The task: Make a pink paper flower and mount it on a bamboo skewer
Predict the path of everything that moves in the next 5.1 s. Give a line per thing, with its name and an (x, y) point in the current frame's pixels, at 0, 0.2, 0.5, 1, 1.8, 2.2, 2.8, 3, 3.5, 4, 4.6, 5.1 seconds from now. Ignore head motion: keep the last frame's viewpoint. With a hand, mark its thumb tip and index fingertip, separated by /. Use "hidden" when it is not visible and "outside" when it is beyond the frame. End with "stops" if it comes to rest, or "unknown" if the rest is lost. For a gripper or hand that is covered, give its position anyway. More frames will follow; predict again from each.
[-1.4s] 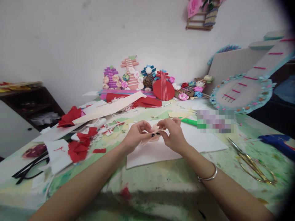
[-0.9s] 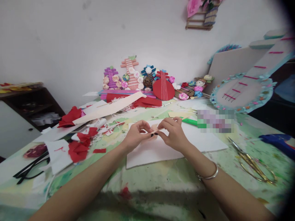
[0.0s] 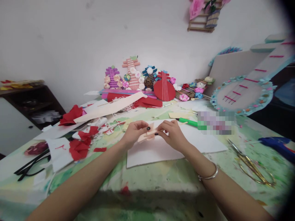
pale pink paper flower: (148, 133) (149, 133) (149, 134) (152, 145) (152, 145) (152, 145) (155, 143) (154, 137) (154, 136) (156, 140) (156, 143) (155, 141)
thin bamboo skewer: (166, 129) (173, 125) (167, 119) (165, 131) (164, 131) (163, 131) (163, 131) (164, 131) (164, 132) (164, 134) (163, 136) (163, 136)
left hand: (153, 128)/(149, 129) (151, 127)/(148, 128) (151, 128)/(149, 129) (157, 139)/(155, 139) (158, 140)/(158, 138) (158, 138)/(159, 135) (158, 134)/(155, 135) (155, 130)/(152, 131) (154, 128)/(151, 130) (157, 134)/(153, 129) (158, 137)/(156, 137) (156, 131)/(152, 134)
right hand: (158, 131)/(159, 132) (162, 127)/(162, 130) (173, 119)/(172, 121) (157, 137)/(155, 137) (155, 139)/(157, 137) (155, 139)/(157, 137) (156, 134)/(160, 136) (157, 133)/(161, 134) (157, 135)/(158, 131) (157, 135)/(159, 136) stops

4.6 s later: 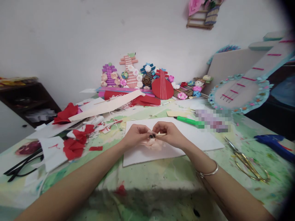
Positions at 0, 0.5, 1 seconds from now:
left hand: (155, 135)/(153, 136) (153, 130)/(149, 132) (156, 135)/(152, 128)

